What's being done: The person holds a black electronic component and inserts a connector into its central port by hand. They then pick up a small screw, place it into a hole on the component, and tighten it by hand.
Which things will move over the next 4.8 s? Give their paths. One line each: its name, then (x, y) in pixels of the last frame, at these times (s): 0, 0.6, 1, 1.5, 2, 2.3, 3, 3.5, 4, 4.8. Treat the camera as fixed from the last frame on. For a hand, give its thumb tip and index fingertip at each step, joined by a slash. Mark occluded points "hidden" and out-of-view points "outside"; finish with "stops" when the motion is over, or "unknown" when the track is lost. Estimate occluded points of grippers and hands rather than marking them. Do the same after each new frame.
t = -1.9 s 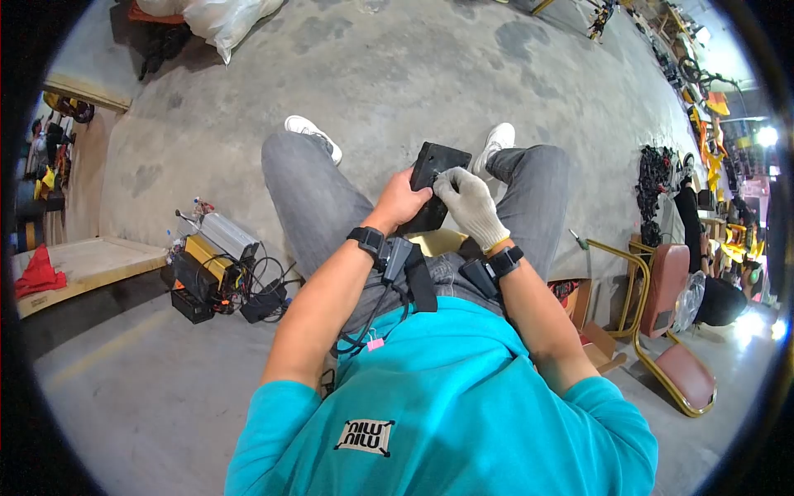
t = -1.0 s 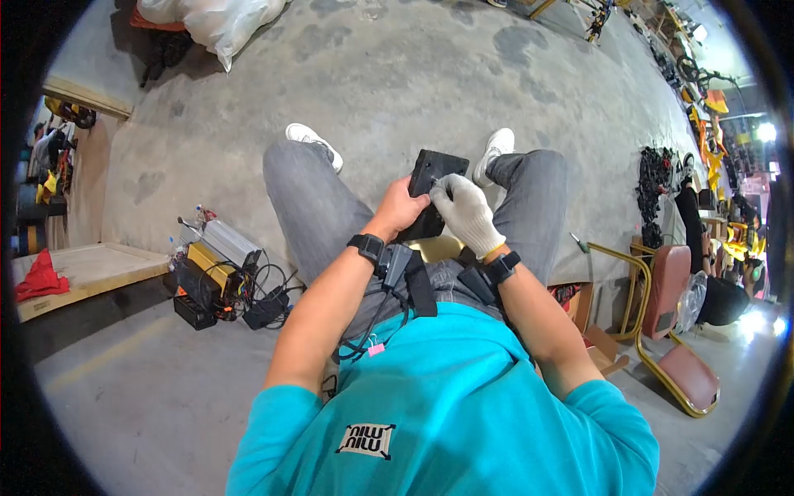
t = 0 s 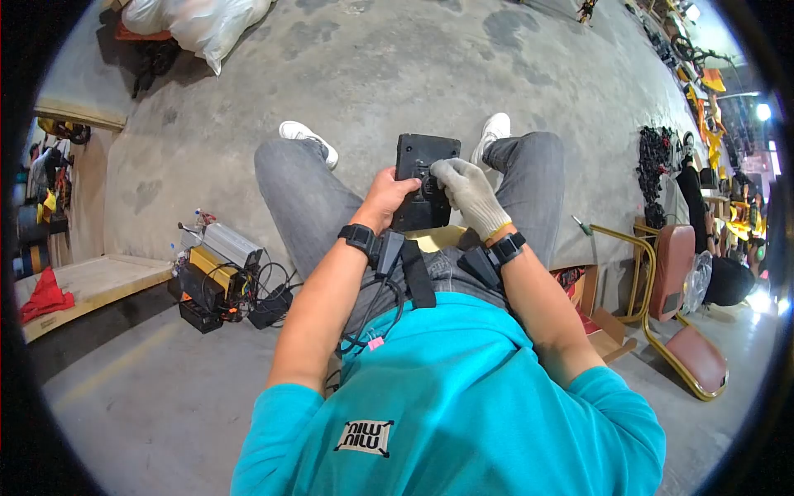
small silver screw: (419, 164) (403, 155) (401, 153) (398, 149) (398, 151) (399, 150) (401, 149) (403, 148) (402, 150) hidden
left hand: (419, 182)/(422, 175) (415, 165)/(420, 164) (406, 161)/(416, 163) (403, 158)/(413, 153) (404, 159)/(411, 157) (405, 158)/(411, 157) (404, 156)/(412, 157) (408, 168)/(416, 162) (404, 167)/(409, 160) (412, 178)/(413, 165)
right hand: (439, 168)/(436, 180) (452, 156)/(447, 178) (452, 156)/(446, 175) (452, 154)/(443, 166) (448, 159)/(443, 168) (448, 158)/(443, 169) (448, 158)/(442, 171) (451, 157)/(444, 167) (465, 167)/(458, 158) (419, 165)/(428, 162)

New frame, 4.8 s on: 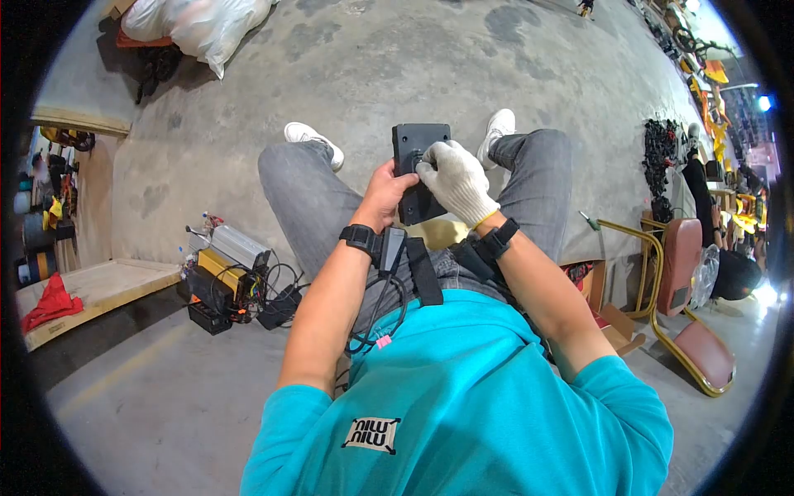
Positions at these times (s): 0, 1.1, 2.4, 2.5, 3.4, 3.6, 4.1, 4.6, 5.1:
black rectangular electronic component: (422, 171) (421, 164) (430, 159) (430, 157) (426, 154) stops
left hand: (417, 176)/(418, 164) (404, 167)/(408, 154) (418, 174)/(424, 161) stops
right hand: (424, 164)/(433, 161) (466, 152)/(464, 154) (473, 146)/(469, 147) (473, 146)/(470, 147) (459, 157)/(460, 156) (438, 173)/(440, 171) (426, 169)/(431, 171) stops

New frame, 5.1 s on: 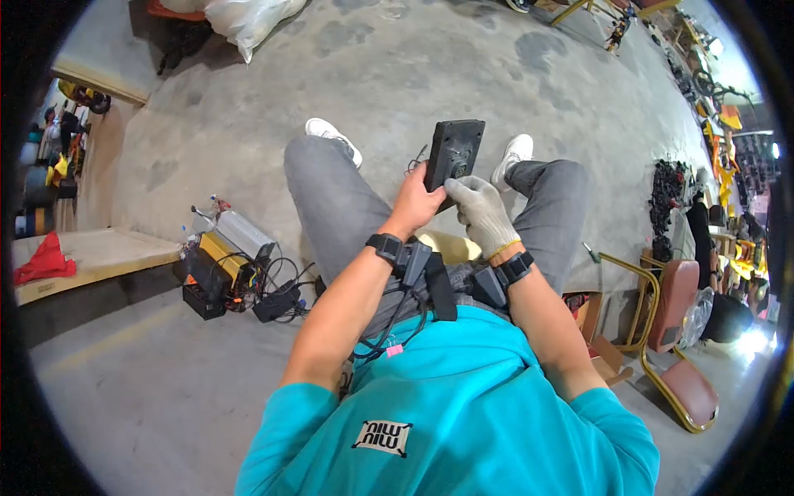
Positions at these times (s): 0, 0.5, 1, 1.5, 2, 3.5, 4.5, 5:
right hand: (451, 181)/(452, 191) (450, 184)/(449, 191) (452, 185)/(448, 192) (456, 187)/(452, 193) (489, 194)/(483, 177) (468, 186)/(468, 176) (466, 189)/(466, 178) (462, 191)/(464, 180)

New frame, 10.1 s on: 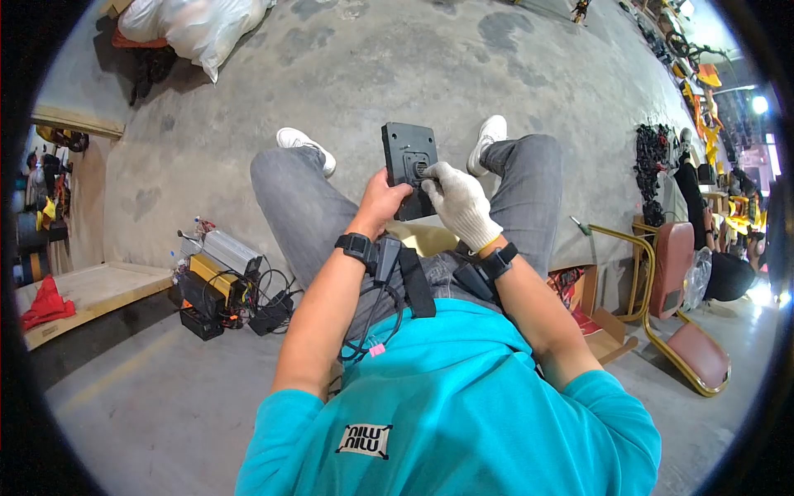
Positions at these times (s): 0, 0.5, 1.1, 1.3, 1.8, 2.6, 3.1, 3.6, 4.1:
black rectangular electronic component: (412, 170) (411, 170) (408, 170) (404, 167) (365, 157) (380, 162) stops
small silver screw: (418, 182) (418, 182) (430, 159) (435, 150) hidden hidden hidden hidden hidden
left hand: (410, 188)/(412, 173) (409, 189)/(411, 174) (407, 186)/(409, 174) (400, 183)/(401, 170) (358, 150)/(359, 148) (374, 160)/(371, 167) (373, 153)/(372, 163) stops
right hand: (426, 184)/(432, 173) (427, 182)/(431, 172) (423, 179)/(426, 171) (449, 153)/(448, 149) (466, 141)/(460, 141) (424, 158)/(434, 170) (428, 173)/(434, 177) (425, 166)/(431, 173) (426, 167)/(429, 172)

